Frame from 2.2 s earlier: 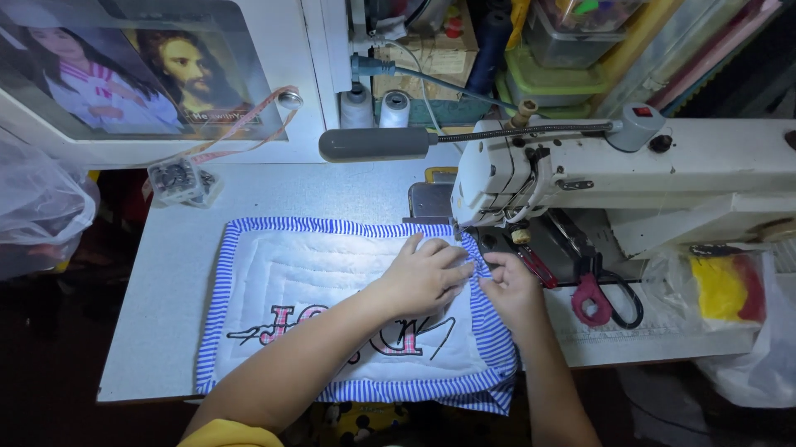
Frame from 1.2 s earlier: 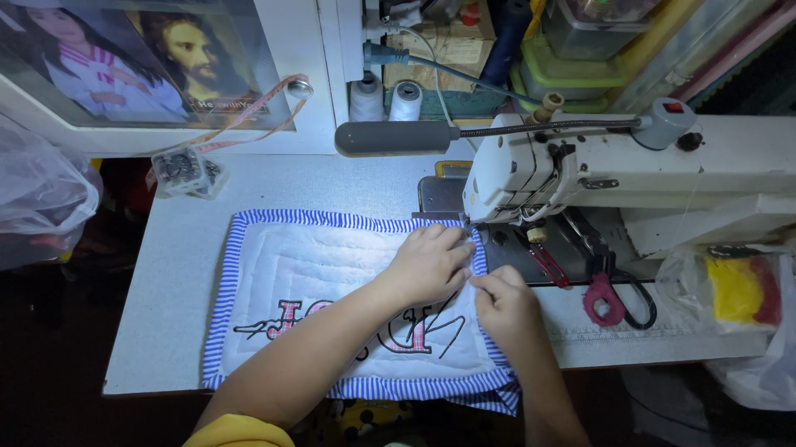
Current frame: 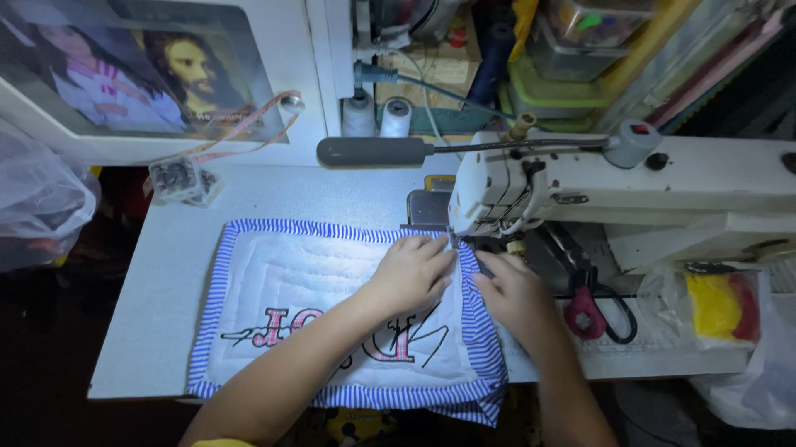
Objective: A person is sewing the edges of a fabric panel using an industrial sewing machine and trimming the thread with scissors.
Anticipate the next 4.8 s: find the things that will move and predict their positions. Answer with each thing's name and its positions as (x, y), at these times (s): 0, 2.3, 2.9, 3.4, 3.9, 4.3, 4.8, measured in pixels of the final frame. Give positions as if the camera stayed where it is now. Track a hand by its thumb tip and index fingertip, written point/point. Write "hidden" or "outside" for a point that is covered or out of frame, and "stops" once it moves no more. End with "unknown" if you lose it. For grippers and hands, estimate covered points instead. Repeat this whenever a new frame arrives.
white quilted fabric panel with blue striped trim: (347, 317) (344, 330) (338, 330) stops
left hand: (448, 278)/(454, 253) (447, 296)/(454, 271) (459, 270)/(459, 263) (451, 265)/(460, 257) (452, 256)/(455, 253) (455, 267)/(463, 257) (455, 264)/(463, 255)

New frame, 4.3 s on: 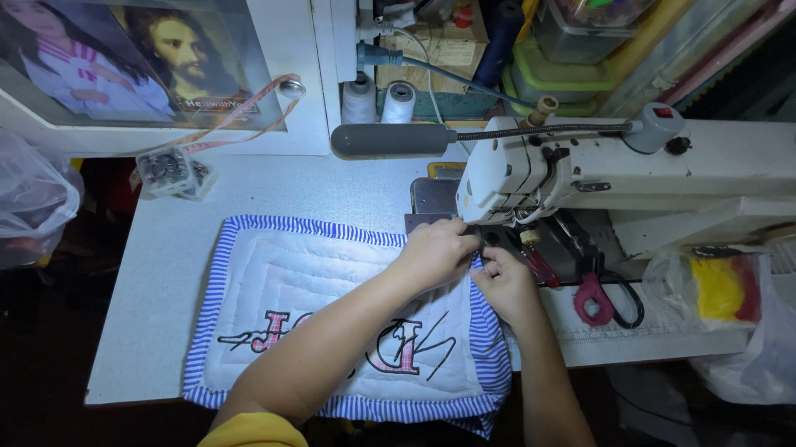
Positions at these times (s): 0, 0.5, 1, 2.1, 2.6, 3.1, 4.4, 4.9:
left hand: (466, 256)/(473, 246) (466, 254)/(474, 243) (440, 257)/(454, 247) (441, 268)/(457, 256) (452, 261)/(465, 242) (464, 248)/(466, 244) (458, 245)/(466, 241) (456, 247)/(464, 244)
right hand: (477, 271)/(483, 253) (478, 267)/(481, 254) (477, 267)/(479, 253) (466, 277)/(467, 255) (479, 293)/(480, 273) (483, 305)/(469, 285) (478, 297)/(480, 282) (475, 283)/(477, 268)

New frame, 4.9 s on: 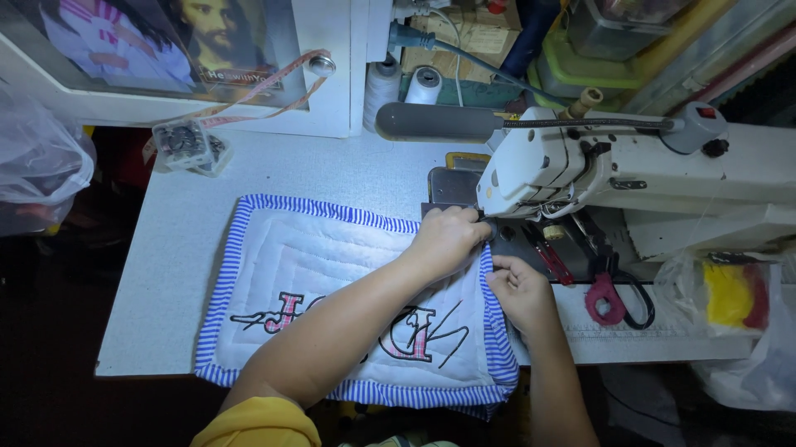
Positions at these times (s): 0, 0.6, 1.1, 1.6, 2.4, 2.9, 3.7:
left hand: (475, 239)/(484, 236) (477, 245)/(484, 238) (476, 238)/(482, 230) (476, 236)/(481, 225) (471, 261)/(482, 245) stops
right hand: (493, 277)/(494, 262) (488, 283)/(493, 264) (488, 286)/(484, 265) (488, 279)/(483, 259) (493, 262)/(489, 241) (494, 248)/(488, 230) (498, 249)/(488, 233)

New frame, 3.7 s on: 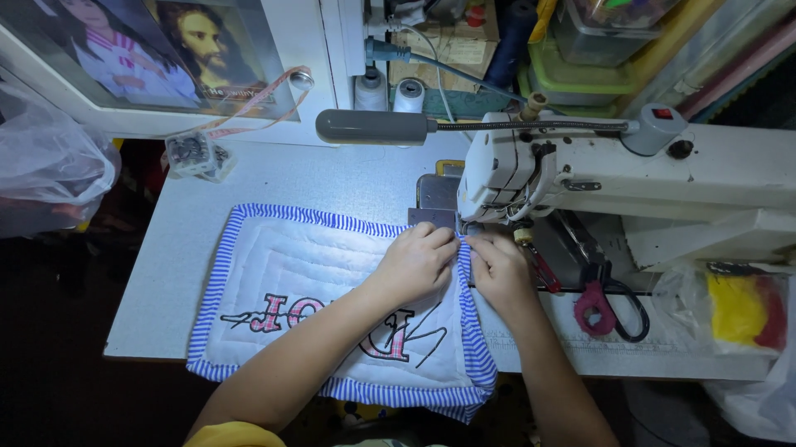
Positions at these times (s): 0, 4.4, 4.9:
left hand: (448, 261)/(457, 246) (277, 255)/(284, 232) (256, 294)/(245, 266)

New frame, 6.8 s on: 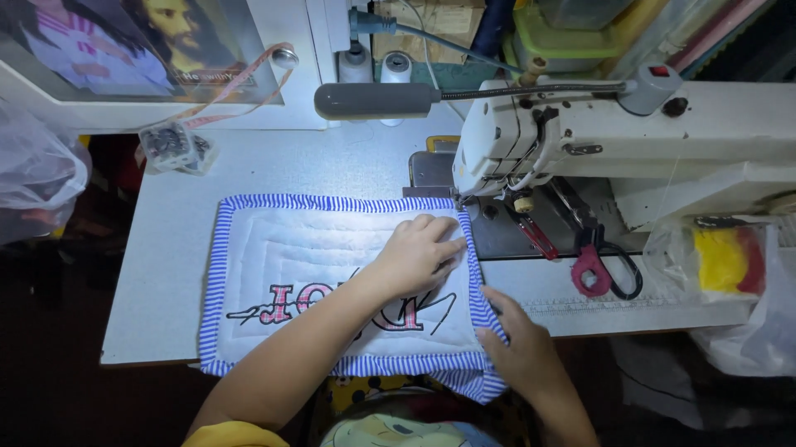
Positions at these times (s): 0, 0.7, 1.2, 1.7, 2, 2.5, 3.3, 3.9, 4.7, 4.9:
red thread snips: (534, 233) (534, 233) (534, 233) (534, 233) (534, 233) (534, 233) (534, 233) (527, 244) (526, 249) (510, 267)
left hand: (457, 265)/(466, 242) (450, 270)/(454, 264) (442, 257)/(456, 243) (441, 256)/(446, 250) (449, 254)/(460, 240) (453, 253)/(461, 245) (464, 263)/(470, 251) (444, 265)/(454, 266) (454, 265)/(458, 268) (457, 264)/(459, 267)
right hand: (483, 327)/(482, 291) (498, 277)/(496, 259) (497, 270)/(488, 257) (480, 257)/(477, 257) (497, 306)/(500, 316) (485, 263)/(481, 244) (511, 278)/(510, 280) (529, 243)/(524, 234) (512, 257)/(524, 236) (492, 273)/(490, 253)

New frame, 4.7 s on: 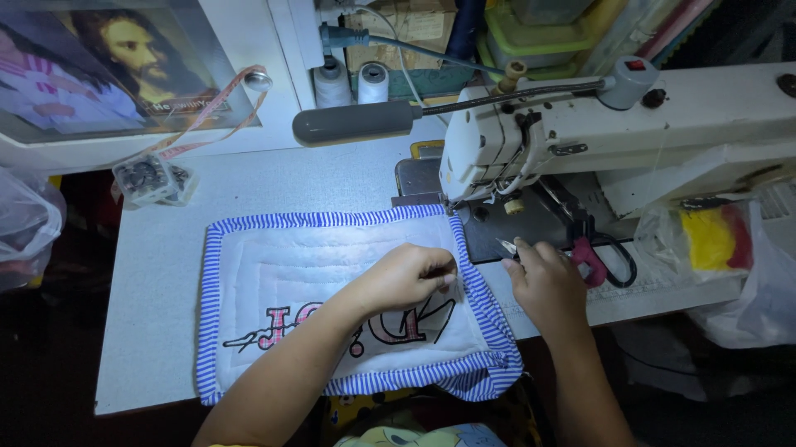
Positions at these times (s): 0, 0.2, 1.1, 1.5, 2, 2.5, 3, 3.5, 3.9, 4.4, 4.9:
white quilted fabric panel with blue striped trim: (345, 299) (346, 303) (368, 274) (372, 273) (357, 317) (356, 305) (350, 309) (351, 307) (349, 308) (343, 307) (342, 306)
red thread snips: (519, 252) (505, 273) (540, 272) stops
left hand: (449, 277)/(453, 279) (452, 276)/(454, 279) (438, 268)/(439, 256) (438, 263)/(437, 251) (450, 276)/(447, 262) (451, 285)/(463, 262) (454, 292)/(451, 271) (461, 301)/(472, 285) (454, 288)/(457, 275) (452, 256)/(461, 253) (461, 257)/(462, 255)
right hand: (506, 262)/(515, 239) (488, 282)/(484, 261) outside outside (609, 404)/(651, 363) outside/(491, 416) (512, 315)/(508, 285) (500, 303)/(493, 291) (492, 324)/(489, 298) (479, 331)/(467, 317) (477, 293)/(480, 279)

